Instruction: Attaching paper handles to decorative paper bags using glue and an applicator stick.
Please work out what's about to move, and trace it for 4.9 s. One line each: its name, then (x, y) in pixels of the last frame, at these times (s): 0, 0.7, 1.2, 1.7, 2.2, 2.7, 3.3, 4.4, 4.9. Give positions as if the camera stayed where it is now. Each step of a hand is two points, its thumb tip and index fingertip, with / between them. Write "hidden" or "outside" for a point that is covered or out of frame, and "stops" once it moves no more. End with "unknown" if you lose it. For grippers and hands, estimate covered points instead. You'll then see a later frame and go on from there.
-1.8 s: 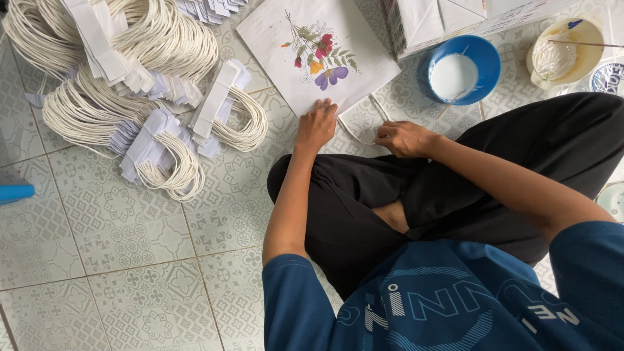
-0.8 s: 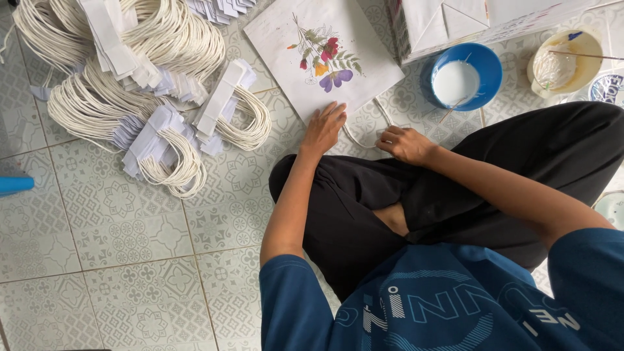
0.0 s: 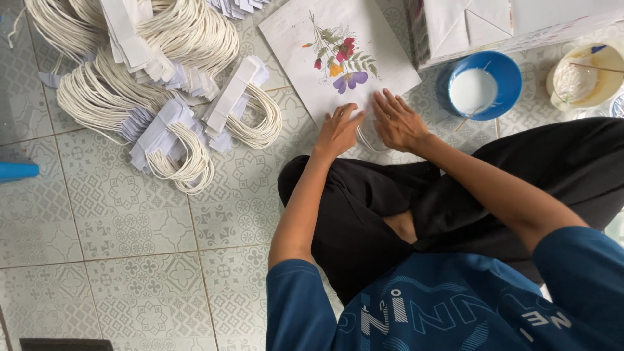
floral paper bag with handles: (338, 53) (338, 53) (338, 53) (327, 51) (332, 51) outside outside outside outside
left hand: (351, 127)/(362, 116) (343, 122)/(336, 109) (331, 121)/(339, 110) (341, 121)/(331, 108) (334, 118)/(330, 106) (222, 173)/(225, 89) (380, 70)/(353, 52) (429, 54)/(422, 22) (411, 86)/(393, 50)
right hand: (378, 123)/(372, 100) (375, 117)/(378, 92) (333, 142)/(331, 121) (382, 94)/(386, 86) (390, 73)/(401, 59) (441, 78)/(407, 73) outside (588, 2)/outside (570, 19)/outside

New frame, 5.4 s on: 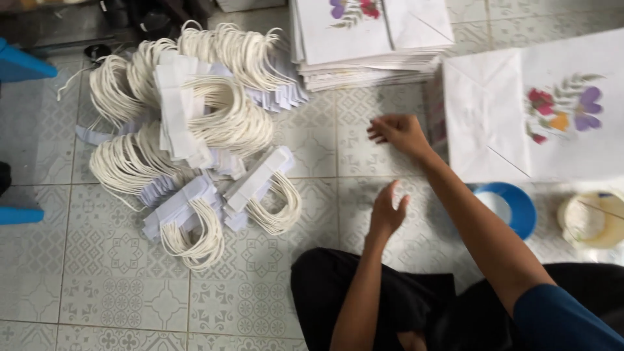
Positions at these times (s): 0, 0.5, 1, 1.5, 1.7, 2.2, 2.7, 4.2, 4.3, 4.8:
floral paper bag without handles: (372, 21) (369, 15) (368, 18) (374, 18) (373, 17) (371, 18) (363, 102) (371, 153) stops
left hand: (409, 198)/(397, 182) (403, 195)/(398, 180) (397, 188)/(388, 175) (394, 190)/(384, 178) (395, 188)/(384, 176) (391, 187)/(383, 174) (302, 197)/(314, 182) (267, 201)/(259, 202) (270, 201)/(261, 201) (261, 201)/(255, 197)
right hand: (374, 120)/(373, 125) (318, 68)/(321, 77) (319, 75)/(323, 82) (323, 70)/(327, 80) (325, 72)/(328, 82) (323, 68)/(328, 76) (391, 176)/(387, 169) (330, 195)/(328, 188) (310, 183)/(307, 176) (281, 172)/(283, 169)

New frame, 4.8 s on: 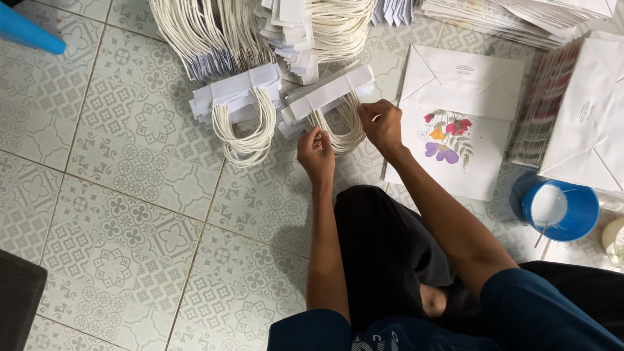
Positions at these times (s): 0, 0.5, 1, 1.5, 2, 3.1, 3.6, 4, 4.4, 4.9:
white paper handle with cord loop: hidden (330, 95) (329, 95) (329, 95) (400, 116) (511, 188) (511, 176) (532, 179) (539, 179) (538, 178)
white paper handle with cord loop: hidden hidden hidden hidden (400, 119) (455, 127) stops
thin glue applicator stick: (542, 233) (542, 233) (542, 233) (542, 233) (542, 233) (570, 214) (581, 226) (609, 222) (614, 221) (614, 220)
left hand: (326, 133)/(320, 127) (327, 134)/(320, 128) (330, 135)/(324, 128) (324, 131)/(316, 126) (382, 144)/(384, 144) (502, 180)/(505, 182) (493, 170)/(500, 170) (513, 172)/(520, 172) (521, 173)/(524, 172) (520, 173)/(523, 171)
right hand: (359, 108)/(361, 106) (351, 109)/(355, 101) (351, 100)/(356, 100) (353, 103)/(359, 97) (414, 132)/(422, 126) (584, 224)/(590, 220) (604, 242)/(602, 241) outside stops

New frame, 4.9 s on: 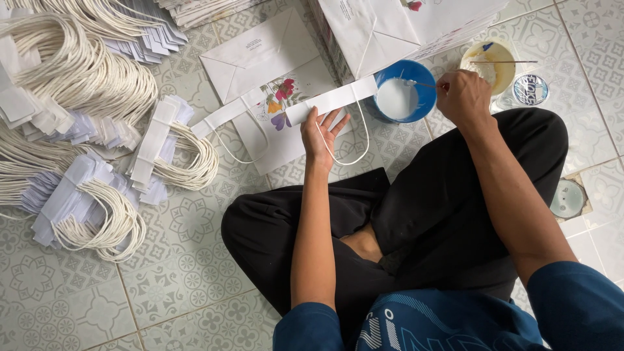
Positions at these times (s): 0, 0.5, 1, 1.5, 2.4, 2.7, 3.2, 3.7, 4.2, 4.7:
white paper handle with cord loop: (331, 100) (332, 101) (364, 100) (372, 99) (374, 100) (372, 100) (369, 100) (366, 100) stops
thin glue applicator stick: (429, 84) (436, 81) (399, 88) (383, 101) (386, 104) (389, 103) (393, 102) (401, 98) (413, 91) (419, 86)
left hand: (315, 107)/(321, 103) (320, 108)/(324, 102) (359, 116)/(349, 101) (371, 120)/(356, 98) (372, 121)/(358, 96) (371, 122)/(356, 96) (367, 121)/(354, 96) (363, 121)/(351, 97) (358, 120)/(346, 97) (356, 119)/(345, 97)
right hand: (448, 89)/(441, 87) (451, 87)/(448, 84) (416, 94)/(415, 88) (397, 103)/(397, 101) (398, 105)/(401, 103) (400, 104)/(403, 102) (405, 103)/(407, 102) (414, 99)/(414, 99) (427, 94)/(426, 93) (435, 90)/(433, 89)

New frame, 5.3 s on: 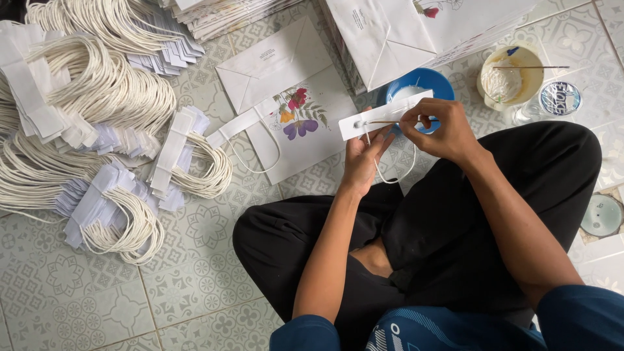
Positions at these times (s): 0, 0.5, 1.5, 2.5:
white paper handle with cord loop: (386, 114) (382, 116) (375, 113) (369, 71)
thin glue applicator stick: (390, 122) (403, 118) (429, 105) hidden
left hand: (382, 137)/(370, 109) (377, 137)/(365, 110) (368, 135)/(354, 107) (333, 184)/(319, 140)
right hand: (406, 123)/(404, 120) (418, 117)/(418, 116) (448, 105)/(446, 104) (411, 108)/(402, 108)

